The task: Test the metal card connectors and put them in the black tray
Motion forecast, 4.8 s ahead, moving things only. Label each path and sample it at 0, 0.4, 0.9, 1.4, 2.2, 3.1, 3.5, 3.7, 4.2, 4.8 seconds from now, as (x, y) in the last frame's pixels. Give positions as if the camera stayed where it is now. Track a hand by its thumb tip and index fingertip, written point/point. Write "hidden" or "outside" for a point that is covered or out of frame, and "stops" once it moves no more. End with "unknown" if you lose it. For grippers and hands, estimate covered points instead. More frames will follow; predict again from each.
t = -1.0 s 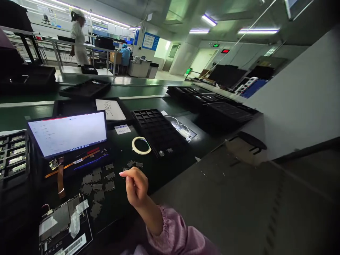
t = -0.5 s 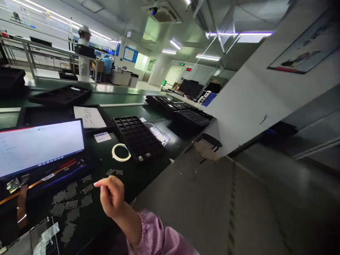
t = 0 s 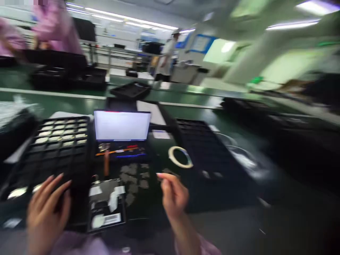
metal card connector: hidden hidden hidden hidden (120, 226) (111, 251) (112, 251) (112, 249) (114, 247) (116, 243)
metal card connector: hidden hidden hidden hidden (133, 227) (126, 251) (128, 250) (126, 250) (128, 247) (129, 243)
left hand: (68, 195)/(70, 183) (63, 194)/(69, 185) (107, 203)/(114, 197) (134, 192)/(132, 193) (120, 217)/(124, 218) (109, 249)/(122, 232) (110, 248)/(123, 234) (109, 248)/(122, 232) (112, 245)/(125, 230) (113, 241)/(126, 230)
right hand: (164, 181)/(155, 177) (157, 175)/(151, 172) (134, 202)/(126, 199) (153, 196)/(148, 198) (134, 225)/(131, 206) (133, 240)/(122, 219) (135, 240)/(123, 218) (135, 242)/(123, 217) (136, 239)/(125, 218) (136, 233)/(126, 212)

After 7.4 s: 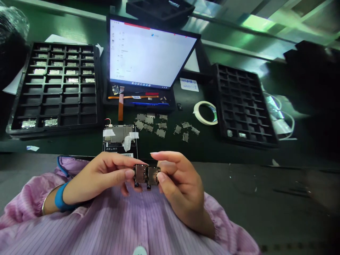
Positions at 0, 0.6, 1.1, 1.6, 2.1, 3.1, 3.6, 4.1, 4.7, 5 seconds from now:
metal card connector: (140, 174) (138, 171) (140, 171) (115, 150) hidden hidden (71, 121) stops
metal card connector: (153, 176) (151, 173) (152, 172) (128, 151) (87, 112) (90, 119) stops
metal card connector: (140, 125) (140, 125) (140, 125) (140, 125) (140, 125) hidden hidden (136, 122) (147, 123) (154, 158)
metal card connector: (148, 127) (148, 127) (148, 127) (148, 127) (148, 127) hidden hidden (156, 128) (172, 147) (165, 164)
left hand: (138, 173)/(150, 160) (135, 169)/(147, 159) (135, 168)/(147, 159) (126, 153)/(128, 147) (71, 113)/(77, 113) (94, 118)/(94, 110) (143, 129)/(141, 132) (136, 122)/(136, 117) (149, 120)/(148, 129) (161, 153)/(162, 166)
right hand: (158, 171)/(151, 156) (157, 167)/(147, 155) (156, 167)/(148, 154) (131, 151)/(125, 145) (95, 111)/(88, 111) (152, 131)/(150, 128) (152, 130)/(150, 126) (157, 126)/(160, 129) (178, 143)/(175, 136) (170, 159)/(165, 140)

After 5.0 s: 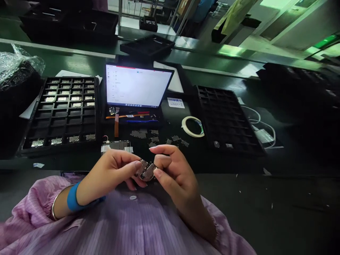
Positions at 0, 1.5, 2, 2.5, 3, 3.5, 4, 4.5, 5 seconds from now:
metal card connector: (141, 168) (130, 175) (131, 174) (130, 173) (129, 172) (128, 172) (127, 174) (128, 173) (118, 166)
metal card connector: (149, 172) (141, 177) (144, 176) (144, 174) (143, 174) (143, 173) (142, 175) (140, 175) (129, 167)
left hand: (146, 163)/(148, 175) (132, 176)/(142, 172) (133, 176)/(142, 169) (133, 176)/(140, 168) (133, 177)/(140, 168) (131, 175)/(137, 167) (131, 178)/(137, 169) (131, 176)/(135, 171) (135, 170)/(128, 166)
right hand: (155, 168)/(150, 152) (147, 172)/(155, 184) (151, 170)/(158, 180) (150, 169)/(157, 179) (150, 169)/(157, 179) (151, 171)/(157, 180) (151, 172)/(157, 183) (150, 172)/(157, 183) (139, 166)/(140, 172)

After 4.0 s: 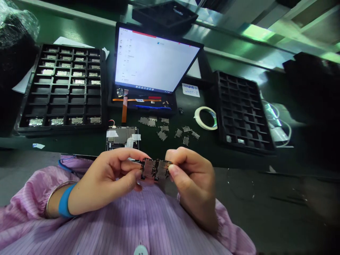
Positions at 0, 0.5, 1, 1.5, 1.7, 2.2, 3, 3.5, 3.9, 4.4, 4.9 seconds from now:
metal card connector: (148, 169) (146, 168) (137, 158) (70, 101) (71, 102) (73, 105) (77, 109) stops
metal card connector: (163, 169) (160, 169) (149, 159) (99, 106) (94, 103) (93, 108) stops
metal card connector: (143, 120) (143, 120) (143, 120) hidden hidden hidden hidden (162, 133) (155, 167) (149, 171) (149, 175)
metal card connector: (162, 135) (162, 135) (162, 135) (162, 135) (162, 135) (162, 135) (164, 137) (177, 148) (170, 167) (164, 172) (165, 175)
left hand: (146, 171)/(153, 161) (146, 168)/(150, 163) (150, 162)/(140, 156) (75, 99)/(80, 97) (81, 103)/(86, 103) (80, 107)/(83, 106) (142, 121)/(143, 124) (157, 130)/(156, 137) (149, 164)/(148, 160) (143, 169)/(141, 161) (143, 174)/(142, 166)
right hand: (167, 164)/(173, 177) (166, 165)/(174, 178) (152, 157)/(154, 163) (104, 101)/(95, 97) (99, 101)/(92, 95) (98, 106)/(93, 106) (164, 137)/(162, 136) (175, 147)/(181, 143) (173, 164)/(176, 146) (170, 167)/(171, 141) (170, 170)/(169, 145)

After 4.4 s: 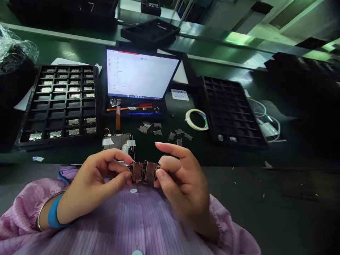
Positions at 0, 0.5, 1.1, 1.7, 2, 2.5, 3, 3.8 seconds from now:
metal card connector: (137, 172) (138, 176) (137, 175) (136, 172) (137, 172) (137, 171) (127, 158) hidden
metal card connector: (151, 172) (151, 175) (150, 174) (150, 172) (150, 171) (148, 169) (140, 164) hidden
left hand: (133, 172)/(133, 165) (133, 176)/(133, 169) (132, 177)/(133, 171) (133, 172)/(132, 167) (134, 172)/(133, 166) (133, 171)/(132, 166) (120, 158)/(120, 155) (75, 113)/(77, 119)
right hand: (158, 168)/(156, 144) (159, 171)/(153, 148) (158, 169)/(151, 149) (157, 167)/(150, 148) (157, 166)/(150, 149) (156, 165)/(149, 147) (147, 161)/(135, 155) (93, 107)/(90, 109)

